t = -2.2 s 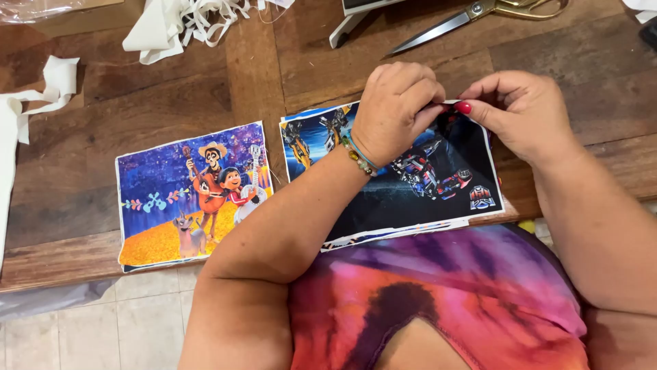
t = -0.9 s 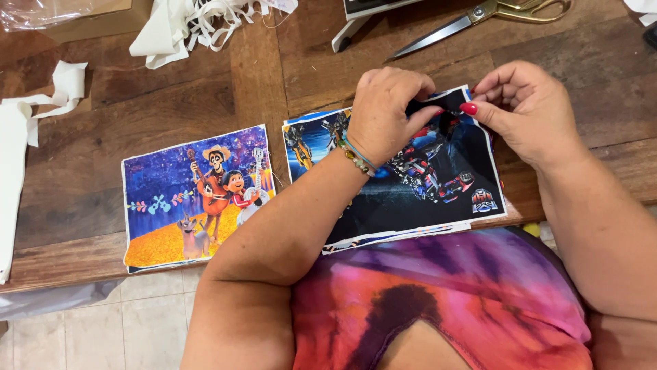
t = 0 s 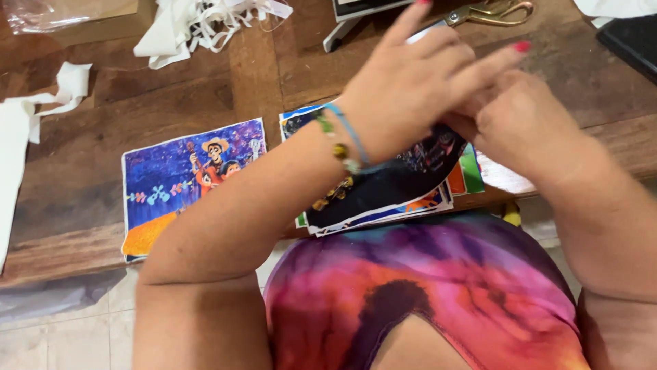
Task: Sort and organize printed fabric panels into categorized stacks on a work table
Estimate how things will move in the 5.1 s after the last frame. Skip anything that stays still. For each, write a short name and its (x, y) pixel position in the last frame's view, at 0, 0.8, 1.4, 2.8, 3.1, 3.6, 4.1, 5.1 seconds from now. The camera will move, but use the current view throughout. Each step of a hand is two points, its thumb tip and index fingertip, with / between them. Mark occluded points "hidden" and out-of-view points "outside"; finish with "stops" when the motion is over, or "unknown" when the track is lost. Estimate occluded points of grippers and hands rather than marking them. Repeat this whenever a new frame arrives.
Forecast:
Transformers fabric panel: (395, 177) (301, 113) (198, 195) (194, 190) stops
Little Prince fabric panel: (395, 211) (395, 211) (395, 211) (366, 158) (369, 161) (370, 161) (369, 161) (446, 225)
left hand: (449, 90)/(522, 46) (185, 110)/(201, 89) (141, 194)/(128, 202) (305, 140)/(299, 126) (325, 127)/(309, 118) (321, 132)/(308, 115) (308, 131)/(300, 120) (355, 252)/(372, 248)
right hand: (450, 113)/(459, 94) (411, 87)/(400, 49) (258, 148)/(272, 142) (433, 82)/(435, 76) (405, 107)/(416, 83) (405, 105)/(412, 87) (406, 105)/(410, 86) (501, 214)/(474, 203)

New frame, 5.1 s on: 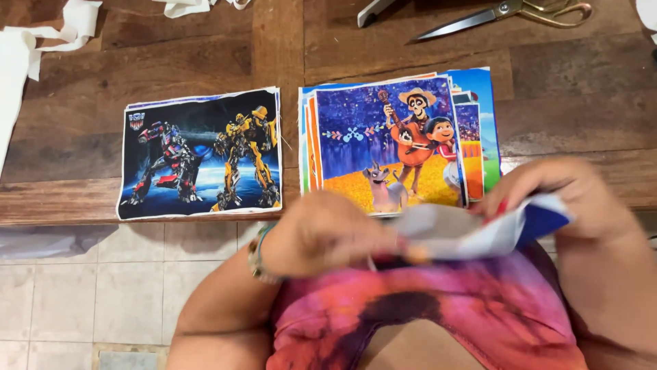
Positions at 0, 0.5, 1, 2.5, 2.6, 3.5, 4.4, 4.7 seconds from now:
Little Prince fabric panel: (477, 231) (537, 181) (575, 148) (619, 58) hidden hidden hidden hidden
Coco fabric panel: (388, 147) (388, 147) (388, 147) (632, 159) (643, 135) (580, 120) (574, 128) (574, 128)
Frozen fabric panel: hidden hidden hidden (409, 169) (409, 169) (409, 169) (397, 151) (445, 152)
left hand: (381, 247)/(399, 245) (326, 111)/(315, 93) (329, 105)/(329, 91) (538, 66)/(527, 77) (526, 64)/(518, 73) (493, 62)/(488, 65) (333, 137)/(342, 92) (423, 209)/(455, 191)

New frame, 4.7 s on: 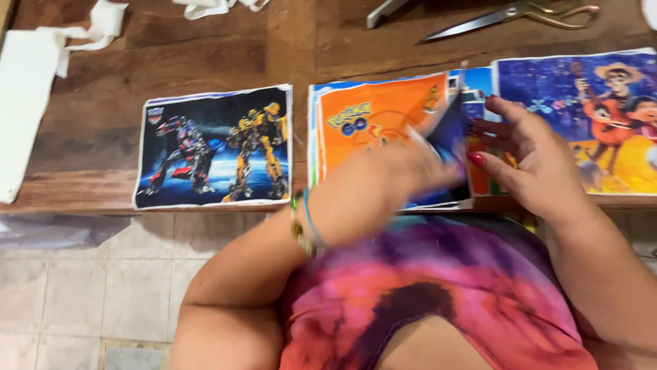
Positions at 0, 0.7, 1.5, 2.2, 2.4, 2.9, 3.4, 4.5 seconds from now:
Frozen fabric panel: (447, 139) (562, 130) (570, 121) (563, 122) (561, 123) (581, 114) stops
left hand: (425, 195)/(455, 177) (501, 118)/(521, 68) (511, 144)/(536, 139) (501, 176)/(517, 169) (505, 201)/(524, 179) (489, 226)/(526, 188) (358, 182)/(364, 164) (338, 211)/(347, 201)
right hand: (482, 158)/(491, 106) (636, 105)/(648, 105) (643, 111)/outside (639, 133)/outside (645, 131)/outside (507, 122)/(496, 83) (506, 132)/(501, 104) (436, 213)/(435, 203)

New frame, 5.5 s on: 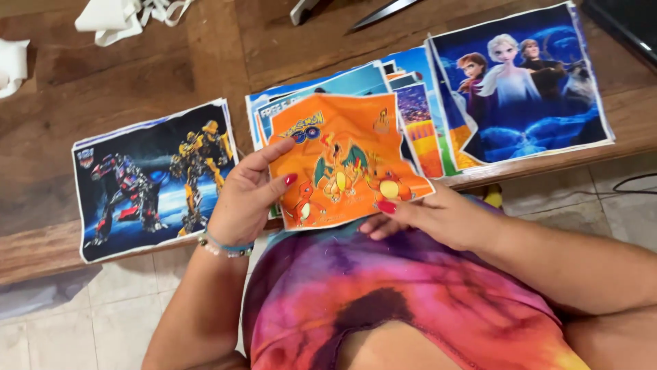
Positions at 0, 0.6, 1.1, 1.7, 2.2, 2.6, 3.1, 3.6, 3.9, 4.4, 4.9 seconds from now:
orange Pokémon fabric panel: (346, 161) (523, 94) (535, 63) (503, 83) (505, 82) (506, 83) (506, 86) (517, 80) (516, 84) (524, 81) (526, 79)
left hand: (293, 175)/(290, 142) (553, 118)/outside (500, 91)/(501, 20) (469, 122)/(464, 56) (469, 130)/(462, 59) (464, 133)/(454, 61) (466, 131)/(453, 65) (454, 113)/(456, 61) (445, 118)/(475, 66) (461, 136)/(480, 107) (438, 103)/(448, 68)
right hand: (387, 198)/(367, 198) (567, 113)/(529, 95) (564, 53)/outside (554, 74)/(561, 43) (564, 77)/(572, 44) (566, 70)/(573, 31) (471, 78)/(442, 52) (480, 145)/(484, 80) (485, 140)/(474, 99) (473, 171)/(464, 125) (461, 178)/(448, 148)

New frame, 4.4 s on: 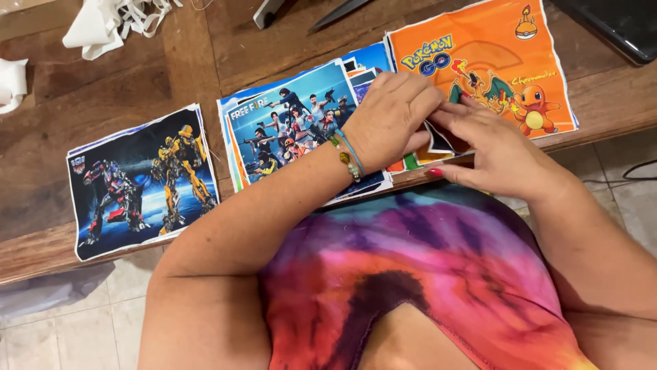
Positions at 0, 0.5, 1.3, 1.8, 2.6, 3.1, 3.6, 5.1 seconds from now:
left hand: (424, 135)/(436, 105) (405, 102)/(414, 66) (379, 53)/(391, 43) (405, 49)/(390, 41) (404, 48)/(392, 39) (406, 51)/(391, 41) (406, 51)/(387, 39) (454, 118)/(467, 56)
right hand: (438, 170)/(426, 124) (427, 177)/(412, 147) (431, 161)/(426, 159) (431, 168)/(425, 162) (431, 172)/(427, 163) (422, 177)/(429, 163) (423, 178)/(429, 162) (486, 92)/(469, 57)

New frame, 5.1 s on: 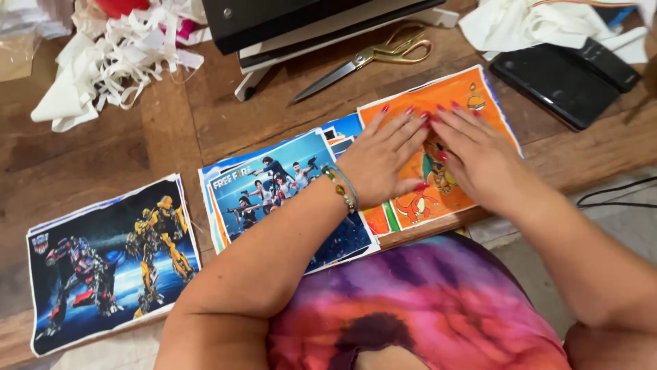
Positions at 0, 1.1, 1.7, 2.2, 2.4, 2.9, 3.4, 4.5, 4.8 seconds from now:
Free Fire fabric panel: (285, 203) (285, 203) (285, 203) (289, 207) (288, 202) (287, 201) (287, 201) (432, 131) (433, 135)
left hand: (423, 178)/(428, 125) (275, 304)/(271, 263) (260, 296)/(262, 277) (250, 285)/(252, 279) (247, 272)/(242, 270) (237, 257)/(235, 257) (236, 259)/(234, 259) (403, 209)/(394, 202) (400, 217)/(401, 213)
right hand: (449, 157)/(430, 128) (374, 230)/(359, 205) (345, 304)/(334, 297) (330, 280)/(324, 261) (327, 261)/(319, 247) (370, 308)/(338, 296) (345, 259)/(332, 225) (508, 164)/(510, 160) (515, 177)/(513, 172)

